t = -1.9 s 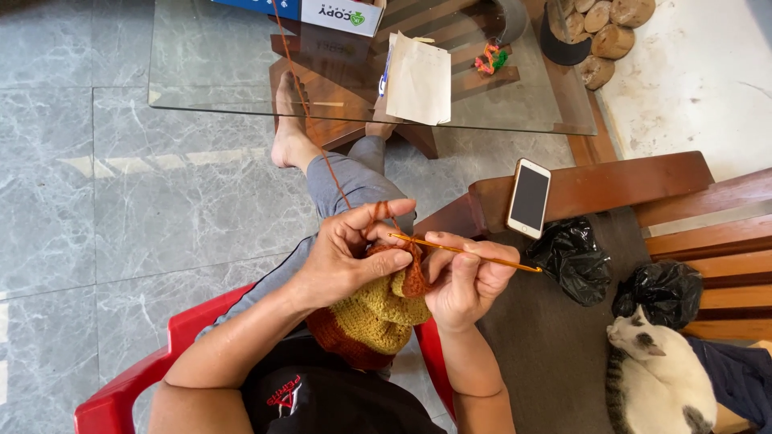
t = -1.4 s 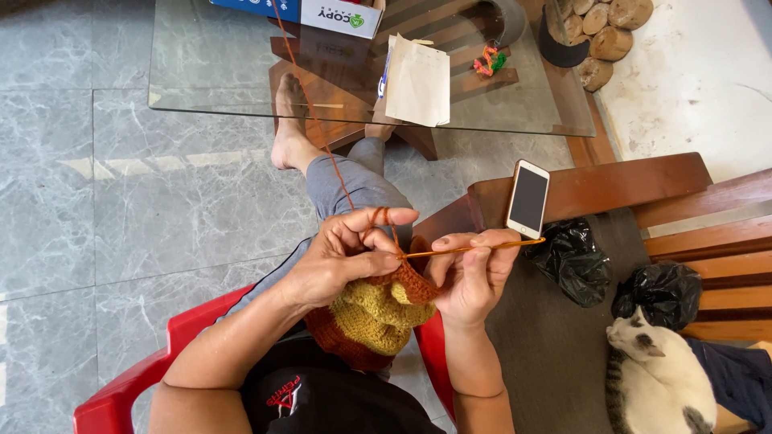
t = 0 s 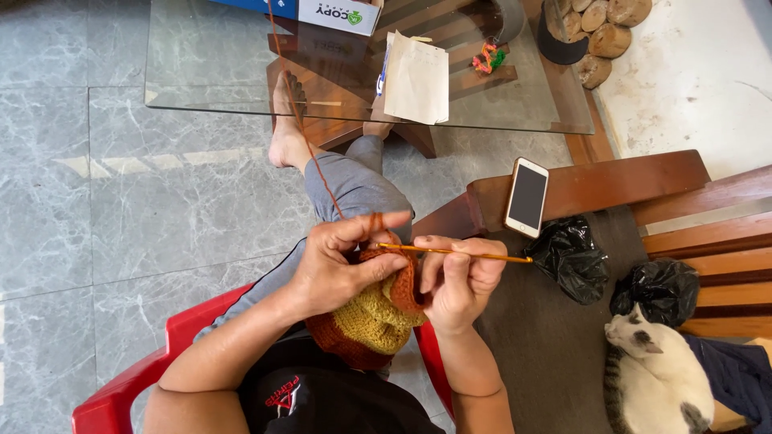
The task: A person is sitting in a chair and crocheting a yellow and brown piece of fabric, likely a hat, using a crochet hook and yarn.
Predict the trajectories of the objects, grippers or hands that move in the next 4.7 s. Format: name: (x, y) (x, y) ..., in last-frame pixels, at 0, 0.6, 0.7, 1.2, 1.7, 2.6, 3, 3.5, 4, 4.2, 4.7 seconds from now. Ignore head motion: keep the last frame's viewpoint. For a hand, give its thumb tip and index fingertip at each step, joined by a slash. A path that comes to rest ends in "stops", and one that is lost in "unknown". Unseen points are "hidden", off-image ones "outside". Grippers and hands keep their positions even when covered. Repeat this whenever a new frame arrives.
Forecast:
yellow and brown crocheted hat: (374, 313) (281, 331) (226, 348) (190, 370) (238, 368) (251, 365) (234, 373) (243, 387) (245, 383) (249, 386) (243, 388)
orange crochet hook: (454, 252) (306, 236) (208, 264) (175, 200) (332, 277) (325, 286) (319, 320) (299, 332) (339, 334) (328, 326) (312, 351)
left hand: (407, 267)/(407, 218) (218, 247)/(234, 242) (108, 280)/(127, 272) (86, 245)/(101, 229) (264, 276)/(273, 260) (257, 293)/(246, 221) (246, 294)/(232, 236) (275, 335)/(265, 247) (273, 322)/(267, 266) (280, 329)/(271, 261) (276, 339)/(185, 215)
right hand: (464, 254)/(462, 253) (322, 317)/(340, 288) (310, 344)/(324, 328) (337, 331)/(356, 322) (312, 277)/(309, 261) (340, 288)/(321, 283) (311, 325)/(307, 310) (284, 336)/(285, 330) (341, 343)/(325, 326) (319, 325)/(311, 312) (292, 351)/(293, 338)

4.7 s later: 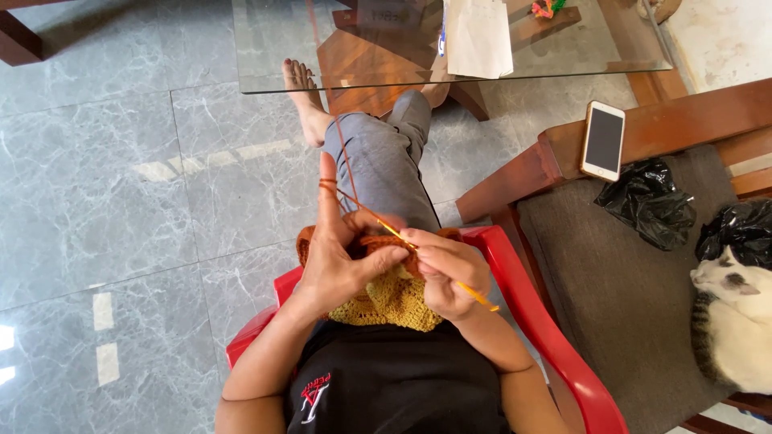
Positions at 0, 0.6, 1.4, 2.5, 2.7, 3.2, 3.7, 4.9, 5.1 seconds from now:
orange crochet hook: (435, 264) (466, 257) (433, 264) (452, 241) (462, 238) (440, 291) (444, 274) (434, 268) (476, 265)
left hand: (406, 255)/(325, 160) (393, 255)/(342, 161) (398, 260)/(369, 176) (390, 247)/(383, 193) (388, 249)/(384, 198) (385, 239)/(368, 204) (389, 259)/(384, 208) (399, 270)/(383, 195) (387, 260)/(380, 211)
right hand: (420, 264)/(418, 255) (474, 262)/(457, 253) (425, 271)/(424, 262) (460, 239)/(447, 241) (483, 239)/(466, 239) (424, 281)/(426, 287) (440, 279)/(428, 267) (432, 269)/(427, 263) (478, 266)/(467, 258)

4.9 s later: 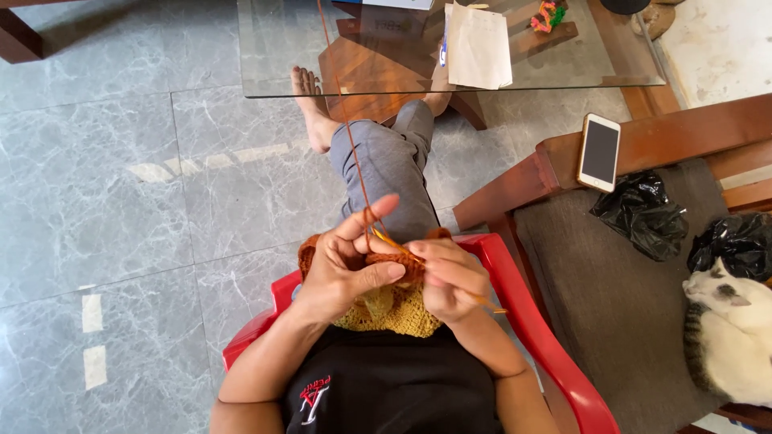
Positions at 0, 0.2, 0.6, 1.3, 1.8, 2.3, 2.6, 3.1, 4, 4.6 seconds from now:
orange crochet hook: (437, 271) (479, 269) (465, 248) (429, 273) (467, 274) (437, 265) (433, 259) (461, 262) (443, 269) (439, 272)
left hand: (402, 273)/(387, 199) (389, 263)/(384, 214) (390, 264)/(394, 240) (414, 272)/(349, 182) (392, 277)/(361, 177) (409, 273)/(368, 187) (397, 272)/(383, 196) (380, 259)/(375, 195) (397, 267)/(381, 202) (391, 268)/(366, 187)
right hand: (434, 273)/(430, 267) (480, 270)/(469, 262) (480, 252)/(466, 246) (426, 269)/(422, 268) (469, 281)/(451, 272) (438, 264)/(431, 261) (435, 263)/(429, 261) (471, 261)/(460, 257) (455, 273)/(444, 265) (434, 272)/(429, 274)

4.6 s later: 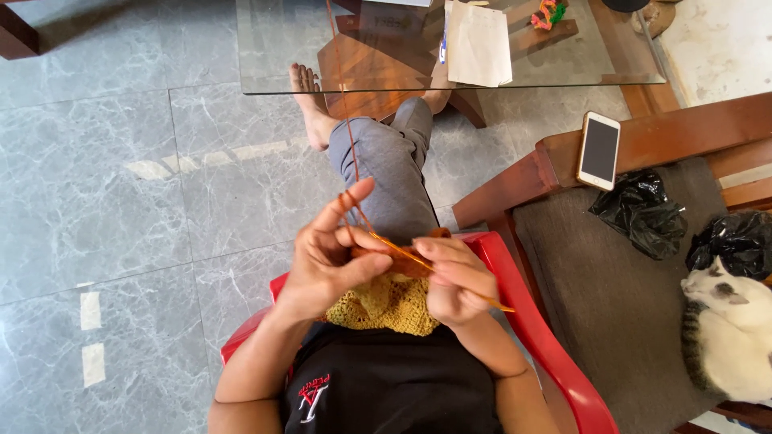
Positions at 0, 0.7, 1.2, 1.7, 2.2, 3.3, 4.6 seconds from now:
orange crochet hook: (439, 270) (408, 254) (472, 272) (452, 248) (466, 245) (442, 257) (431, 267)
left hand: (391, 266)/(366, 185) (392, 262)/(366, 183) (374, 279)/(384, 218) (383, 258)/(367, 184) (359, 214)/(357, 223) (398, 261)/(379, 194) (391, 260)/(376, 204)
right hand: (434, 270)/(430, 271) (411, 266)/(413, 265) (478, 276)/(468, 270) (457, 250)/(454, 247) (476, 244)/(475, 242) (437, 252)/(442, 251) (426, 262)/(421, 269)

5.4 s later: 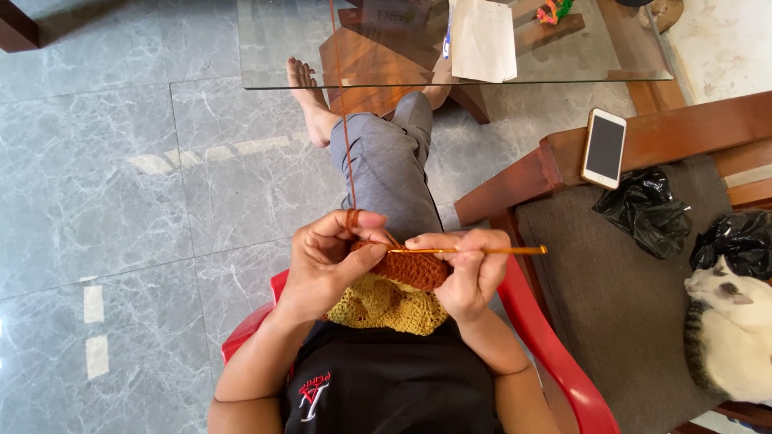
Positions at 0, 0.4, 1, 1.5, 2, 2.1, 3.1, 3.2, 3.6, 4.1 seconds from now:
orange crochet hook: (466, 251) (434, 301) (440, 274) (446, 266) (408, 260) (422, 266) (451, 270) (467, 271) (441, 255) (459, 246)
left hand: (385, 253)/(381, 222) (391, 247)/(377, 217) (385, 253)/(372, 216) (402, 261)/(361, 177) (397, 272)/(356, 182) (395, 274)/(367, 185) (387, 268)/(377, 194) (379, 266)/(375, 201) (401, 269)/(383, 195) (392, 266)/(380, 190)
right hand: (477, 242)/(469, 246) (423, 288)/(424, 287) (440, 279)/(436, 272) (453, 271)/(449, 266) (407, 271)/(408, 272) (423, 272)/(423, 272) (450, 271)/(442, 273) (473, 272)/(459, 270) (451, 258)/(447, 255) (473, 248)/(469, 244)

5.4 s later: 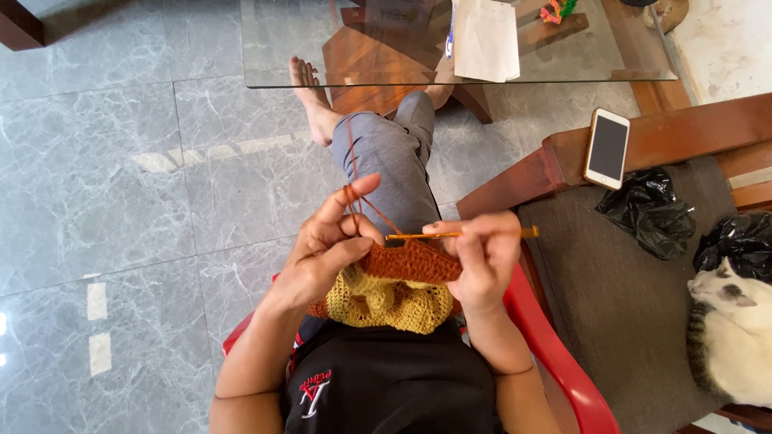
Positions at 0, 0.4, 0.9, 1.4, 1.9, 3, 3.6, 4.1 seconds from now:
orange crochet hook: (461, 235) (444, 246) (459, 247) (407, 255) (440, 259) (416, 263) (426, 264) (437, 261)
left hand: (373, 246)/(370, 177) (382, 244)/(377, 185) (375, 235)/(369, 187) (392, 257)/(376, 188) (399, 266)/(393, 211) (398, 266)/(367, 184) (410, 266)/(384, 196) (391, 263)/(388, 207)
right hand: (460, 234)/(463, 237) (444, 241)/(436, 240) (461, 245)/(465, 244) (414, 264)/(407, 268) (452, 260)/(447, 259) (425, 267)/(412, 270) (421, 262)/(421, 267) (442, 265)/(439, 265)

